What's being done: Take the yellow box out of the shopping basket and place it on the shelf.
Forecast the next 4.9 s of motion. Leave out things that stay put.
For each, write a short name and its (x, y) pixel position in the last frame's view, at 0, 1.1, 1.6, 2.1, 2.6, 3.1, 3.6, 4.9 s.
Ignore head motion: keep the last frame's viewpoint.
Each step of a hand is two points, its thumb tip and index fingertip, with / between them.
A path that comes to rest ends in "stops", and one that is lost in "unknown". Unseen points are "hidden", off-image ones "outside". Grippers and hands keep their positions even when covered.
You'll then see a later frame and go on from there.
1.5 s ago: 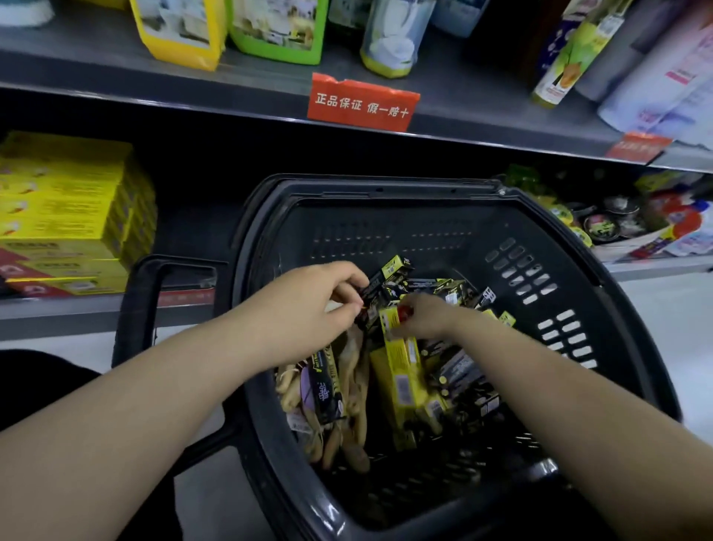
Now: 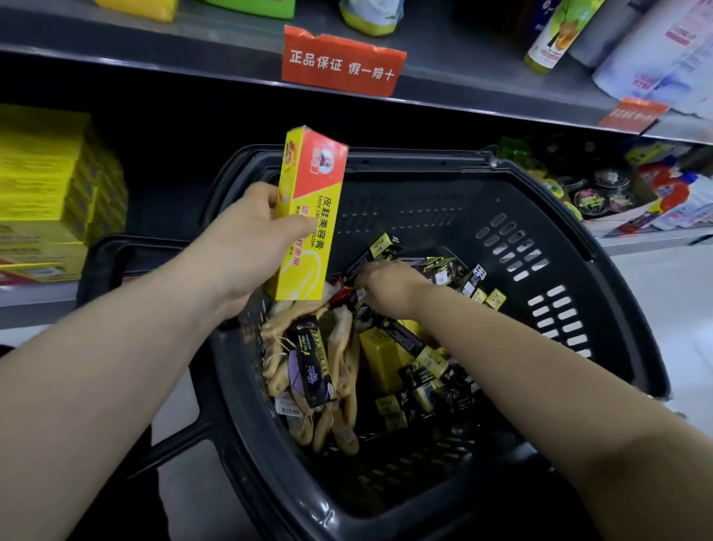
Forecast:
yellow and red shoe cream box: (309, 214) (294, 216) (272, 213) (259, 248) (38, 198) outside outside outside
yellow and red shoe cream box: hidden hidden (363, 294) (332, 246) (173, 205) (71, 201) outside outside
left hand: (317, 213)/(305, 200) (309, 211)/(310, 199) (320, 200)/(295, 191) (318, 235)/(318, 247) (110, 187)/(149, 171) outside outside outside
right hand: (365, 292)/(357, 281) (345, 306)/(340, 289) (377, 240)/(369, 241) (331, 150)/(299, 182) (134, 169)/(131, 173) (29, 108)/(43, 129) outside outside

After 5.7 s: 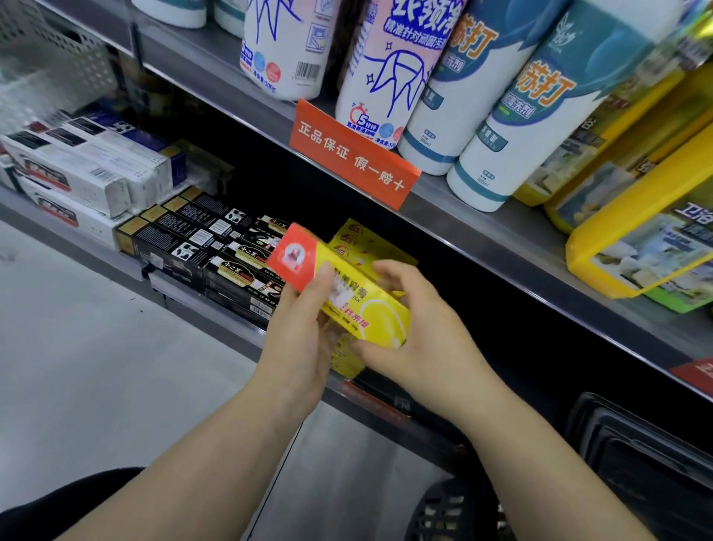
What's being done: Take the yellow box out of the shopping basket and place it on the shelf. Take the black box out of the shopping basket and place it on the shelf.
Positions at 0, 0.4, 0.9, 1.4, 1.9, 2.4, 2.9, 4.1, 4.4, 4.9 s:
yellow and red shoe cream box: (340, 286) (385, 265) (356, 267) (361, 268) stops
left hand: (331, 265)/(343, 260) (340, 270)/(331, 270) (364, 332)/(327, 306) (359, 337)/(326, 308) (363, 337)/(323, 305) (365, 325)/(363, 294) outside outside outside outside
right hand: (350, 342)/(366, 257) (405, 299)/(414, 260) (368, 297)/(376, 268) (373, 330)/(387, 268) (372, 329)/(390, 270) (430, 352)/(435, 301) outside/(655, 532) outside outside outside

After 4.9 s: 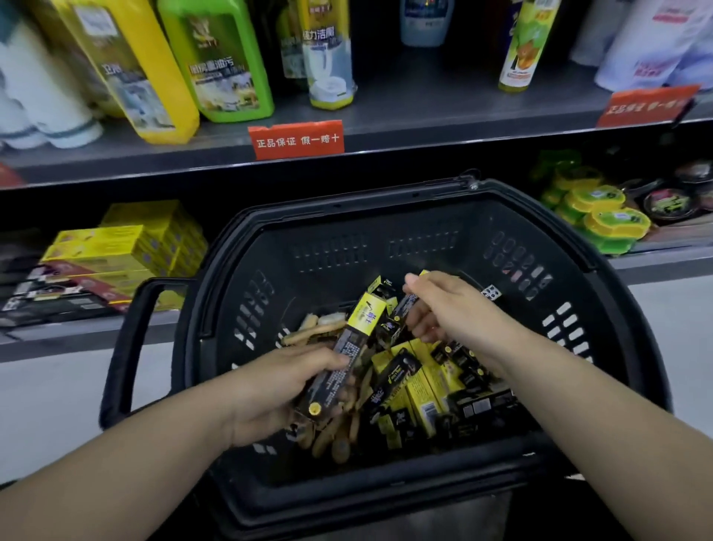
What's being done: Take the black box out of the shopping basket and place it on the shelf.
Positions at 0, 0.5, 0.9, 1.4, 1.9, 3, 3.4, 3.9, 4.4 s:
black shoe polish box with yellow end: (343, 357) (297, 340) (298, 336) (329, 339) (305, 330) (257, 302) (289, 313) (284, 325) (273, 320)
black shoe polish box with yellow end: (390, 379) (390, 379) (377, 332) (379, 329) (368, 259) (279, 290) (312, 304) (309, 314) (298, 311)
black shoe polish box with yellow end: (329, 392) (329, 392) (329, 392) (329, 392) (329, 392) (334, 320) (385, 294) (332, 301) (319, 302)
left hand: (350, 364)/(366, 365) (300, 342)/(321, 336) (305, 315)/(314, 323) (339, 319)/(357, 330) (304, 317)/(316, 319) (278, 274)/(284, 278) (310, 291)/(318, 297) (313, 300)/(324, 292) (314, 308)/(300, 286)
right hand: (406, 273)/(398, 294) (418, 373)/(387, 337) (384, 340)/(387, 318) (359, 292)/(350, 305) (401, 263)/(406, 266) (328, 334)/(328, 307) (385, 277)/(399, 267) (322, 322)/(326, 305) (383, 298)/(389, 303)

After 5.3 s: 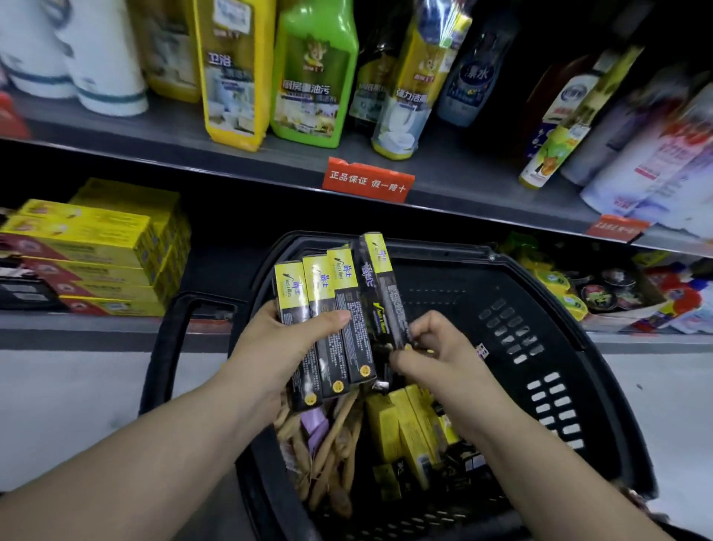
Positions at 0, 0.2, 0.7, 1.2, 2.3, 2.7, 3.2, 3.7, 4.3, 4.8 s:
black shoe polish box with yellow end: (296, 335) (260, 323) (82, 288) (31, 268) (28, 254) (54, 262) (52, 263) (65, 259) (89, 254) (93, 268)
black shoe polish box with yellow end: (325, 327) (292, 314) (123, 267) (77, 254) (73, 241) (96, 247) (90, 248) (102, 246) (144, 240) (212, 282)
black shoe polish box with yellow end: (351, 316) (318, 301) (149, 247) (105, 238) (97, 227) (116, 232) (218, 260) (213, 295) stops
black shoe polish box with yellow end: (381, 296) (339, 283) (215, 242) (210, 257) (202, 308) (210, 306) stops
left hand: (352, 311)/(317, 297) (316, 301)/(283, 291) (128, 229)/(101, 249) (89, 234)/(56, 234) (85, 226)/(54, 223) (107, 232)/(81, 230) (90, 227)/(61, 232) (102, 224)/(79, 227) (98, 206)/(109, 227) (79, 224)/(75, 249)
right hand: (385, 358)/(403, 346) (328, 352)/(342, 298) (227, 243)/(234, 254) (243, 259)/(234, 238) (225, 305)/(216, 294) (118, 259)/(105, 260) (241, 270)/(239, 248) (236, 309)/(223, 289) (148, 271)/(135, 237) (232, 282)/(219, 262)

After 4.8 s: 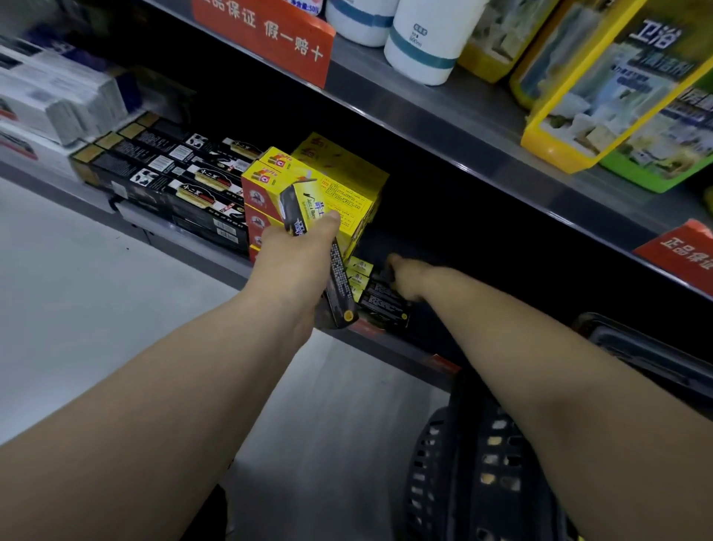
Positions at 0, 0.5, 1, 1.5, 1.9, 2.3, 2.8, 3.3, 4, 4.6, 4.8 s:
yellow and red shoe cream box: (292, 204) (292, 204) (323, 223) (322, 215) (323, 213) (319, 214) (309, 212) (308, 212) (304, 207) (304, 207) hidden
black shoe polish box with yellow end: (320, 254) (358, 262) (410, 260) (427, 259) (383, 267) (389, 270) stops
left hand: (328, 203)/(300, 220) (360, 222)/(346, 239) (374, 259)/(370, 247) (352, 252)/(340, 207) (345, 250)/(335, 199) (339, 248)/(318, 192) (294, 253)/(290, 212) (309, 253)/(288, 218) (398, 262)/(404, 230) outside outside
right hand: (401, 290)/(391, 260) (381, 281)/(352, 255) (430, 271)/(422, 249) (443, 271)/(442, 265) (405, 281)/(384, 252) (378, 247)/(376, 213) (344, 238)/(366, 223) (368, 188)/(376, 177) (410, 233)/(401, 226) outside outside

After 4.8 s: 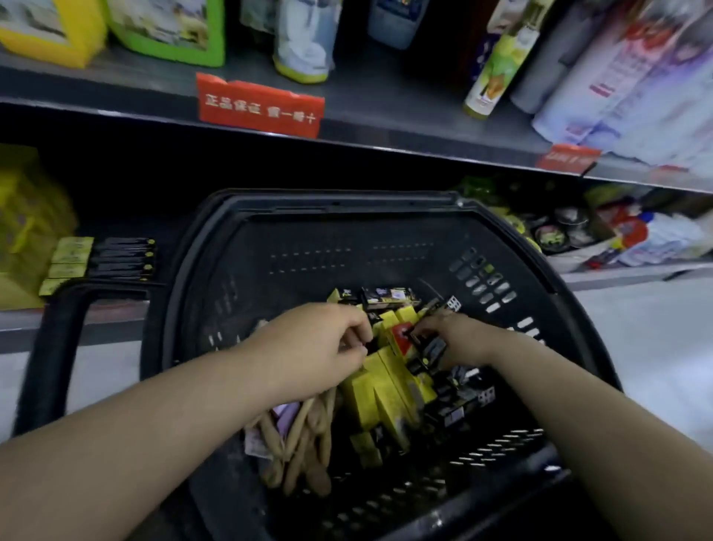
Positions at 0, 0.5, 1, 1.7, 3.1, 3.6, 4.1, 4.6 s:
black shoe polish box with yellow end: (429, 323) (427, 329) (381, 305) (319, 309) (322, 312) (321, 313) (287, 316) (308, 299)
black shoe polish box with yellow end: hidden hidden hidden (430, 319) (398, 282) (355, 318) (310, 320) (339, 296)
black shoe polish box with yellow end: hidden hidden hidden hidden hidden hidden (342, 329) (366, 281)
left hand: (367, 343)/(378, 339) (359, 332)/(367, 333) (343, 282)/(351, 319) (343, 286)/(346, 309) (346, 297)/(343, 301) (355, 310)/(349, 293) (315, 306)/(294, 293) (332, 275)/(338, 288)
right hand: (438, 368)/(414, 332) (456, 329)/(416, 306) (395, 329)/(369, 293) (443, 358)/(420, 346) (413, 304)/(423, 262) (348, 338)/(355, 306) (353, 364)/(343, 333) (372, 317)/(386, 290)

